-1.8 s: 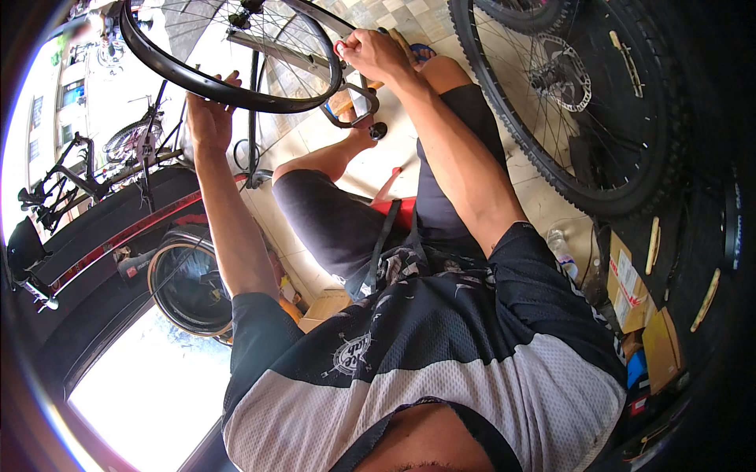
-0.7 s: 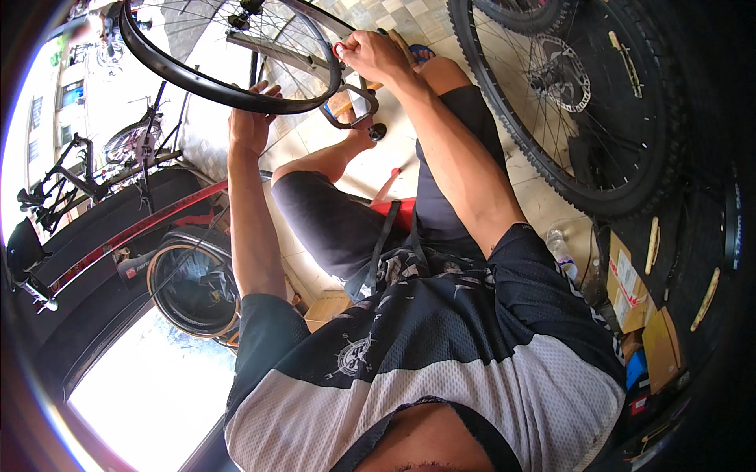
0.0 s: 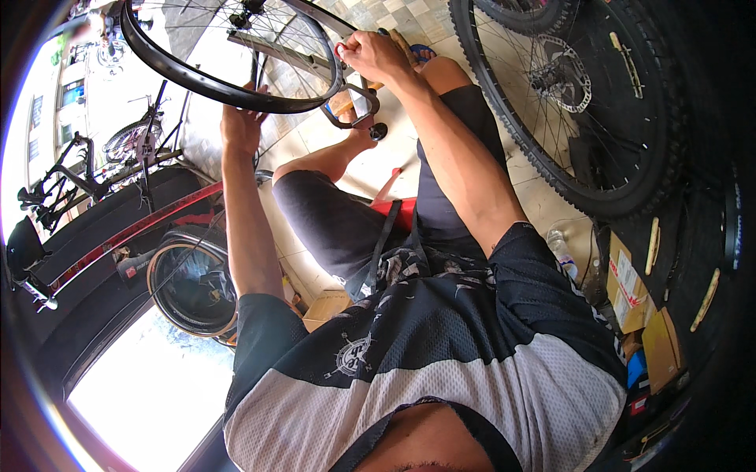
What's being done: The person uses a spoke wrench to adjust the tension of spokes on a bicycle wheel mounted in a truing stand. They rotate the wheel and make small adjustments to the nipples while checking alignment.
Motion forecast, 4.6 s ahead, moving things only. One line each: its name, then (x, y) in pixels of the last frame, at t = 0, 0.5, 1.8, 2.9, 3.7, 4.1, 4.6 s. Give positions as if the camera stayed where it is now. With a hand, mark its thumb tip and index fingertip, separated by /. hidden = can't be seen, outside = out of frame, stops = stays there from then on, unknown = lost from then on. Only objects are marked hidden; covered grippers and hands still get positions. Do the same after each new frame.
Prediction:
left hand: (230, 91)/(251, 85) (162, 85)/(203, 64) (211, 79)/(231, 68) (247, 81)/(257, 73) (249, 77)/(258, 72) (262, 83)/(266, 73) (276, 83)/(277, 81)

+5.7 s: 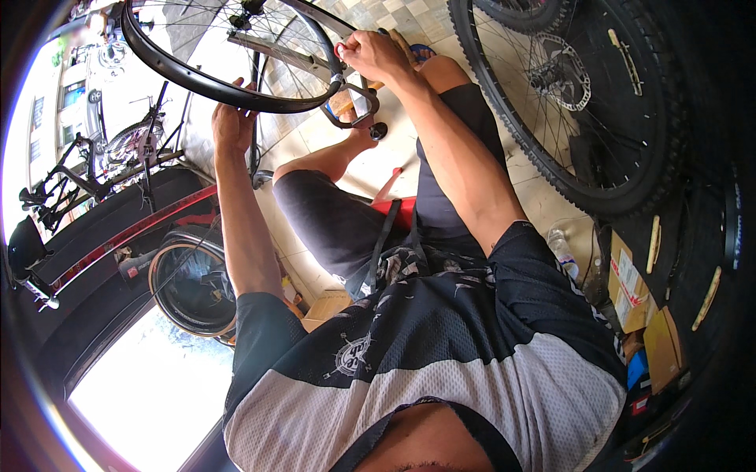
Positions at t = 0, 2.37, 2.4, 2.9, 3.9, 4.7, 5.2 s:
black spoked bicycle wheel without tire: (236, 35) (235, 45) (235, 46) (240, 62) (240, 71) stops
small red spoke wrench: (339, 50) (330, 61) (329, 61) (327, 79) (327, 89) (340, 72) (337, 75)
left hand: (234, 88)/(242, 80) (271, 92)/(276, 89) (272, 92)/(278, 90) (311, 80)/(317, 81) (322, 83)/(321, 99) (303, 78)/(313, 84) (331, 73)/(332, 88)
right hand: (341, 53)/(354, 52) (337, 64)/(346, 61) (337, 66)/(345, 63) (327, 82)/(337, 79) (330, 87)/(329, 85) (341, 76)/(351, 75) (334, 81)/(339, 78)

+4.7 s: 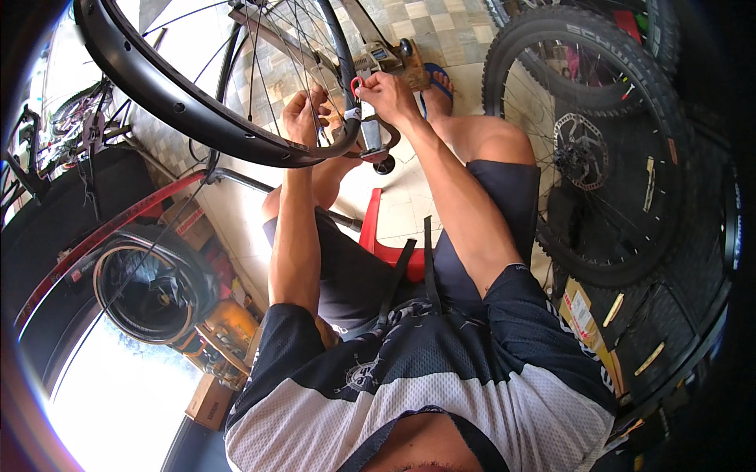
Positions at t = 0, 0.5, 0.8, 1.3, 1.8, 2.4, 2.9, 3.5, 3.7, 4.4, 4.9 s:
black spoked bicycle wheel without tire: (227, 57) (226, 59) (226, 58) (228, 53) (228, 48) (227, 49) (232, 43) (229, 36) (228, 35) (243, 11) (246, 6)
small red spoke wrench: (356, 85) (353, 89) (355, 91) (350, 85) (345, 90) (345, 88) (337, 100) (333, 100) (332, 100) (374, 60) (393, 66)
left hand: (315, 86)/(322, 94) (346, 85)/(340, 101) (346, 83)/(337, 103) (317, 85)/(323, 93) (343, 86)/(343, 95) (332, 82)/(333, 93) (323, 93)/(323, 92) (328, 95)/(320, 112) (327, 93)/(318, 110) (323, 96)/(324, 93) (320, 94)/(320, 90)
right hand: (356, 91)/(366, 90) (350, 96)/(353, 92) (352, 94)/(351, 91) (352, 89)/(359, 89) (345, 97)/(350, 91) (352, 89)/(356, 86) (340, 105)/(347, 101) (339, 104)/(338, 98) (338, 103)/(337, 97) (386, 69)/(391, 64) (403, 72)/(407, 67)

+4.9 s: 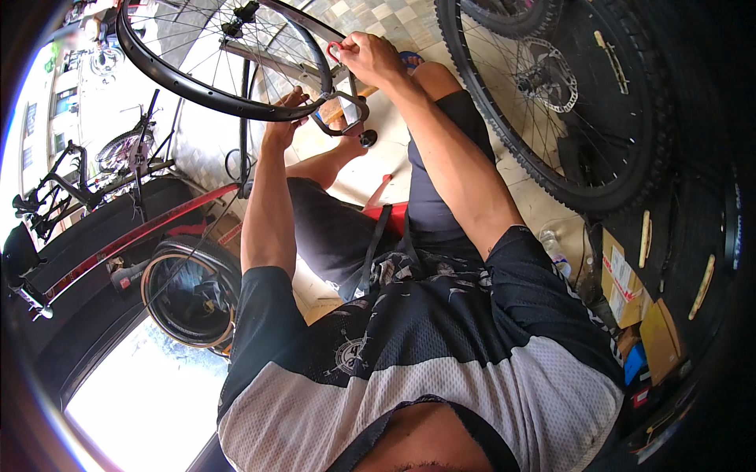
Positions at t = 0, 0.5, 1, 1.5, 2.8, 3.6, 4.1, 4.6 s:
left hand: (296, 90)/(302, 90) (297, 89)/(302, 90) (288, 89)/(294, 95) (215, 79)/(238, 87) (186, 85)/(193, 73) (220, 97)/(242, 91) (156, 92)/(176, 74) (249, 100)/(272, 101)

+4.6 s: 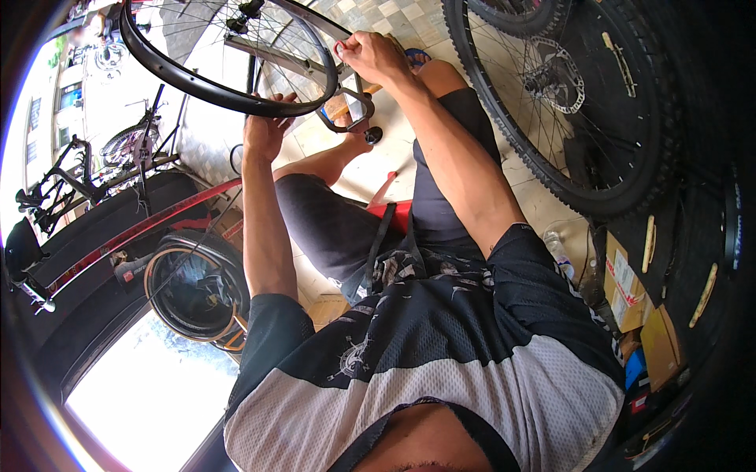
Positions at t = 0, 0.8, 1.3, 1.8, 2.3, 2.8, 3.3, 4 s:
left hand: (254, 97)/(277, 97) (208, 94)/(228, 84) (213, 91)/(237, 87) (195, 95)/(219, 85) (199, 87)/(234, 75) (226, 91)/(253, 85) (173, 90)/(206, 73) (230, 96)/(253, 89)

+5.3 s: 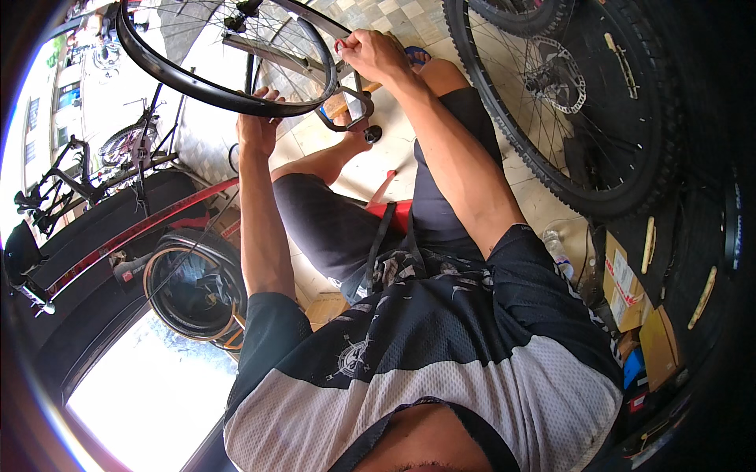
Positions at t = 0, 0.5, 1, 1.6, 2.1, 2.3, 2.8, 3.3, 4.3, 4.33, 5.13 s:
black spoked bicycle wheel without tire: (230, 38) (231, 38) (231, 38) (231, 39) (230, 41) (229, 46) (234, 65) (246, 73) (233, 70) stops
small red spoke wrench: (338, 46) (338, 46) (338, 47) (338, 47) (335, 52) (330, 63) (327, 78) (323, 86) (324, 77) (323, 79) (310, 92)
left hand: (241, 93)/(266, 90) (245, 91)/(267, 89) (239, 85)/(244, 76) (288, 86)/(291, 86) (298, 85)/(300, 85) (296, 85)/(302, 85) (316, 83)/(320, 80) (320, 81)/(328, 86) (298, 85)/(308, 88) (301, 86)/(309, 88) (305, 85)/(316, 88)
right hand: (342, 53)/(351, 49) (340, 53)/(351, 49) (341, 54)/(351, 48) (341, 54)/(352, 50) (337, 59)/(348, 56) (332, 70)/(341, 67) (329, 84)/(338, 82) (326, 90)/(332, 84) (327, 82)/(336, 79) (326, 83)/(335, 80) (306, 98)/(316, 90)

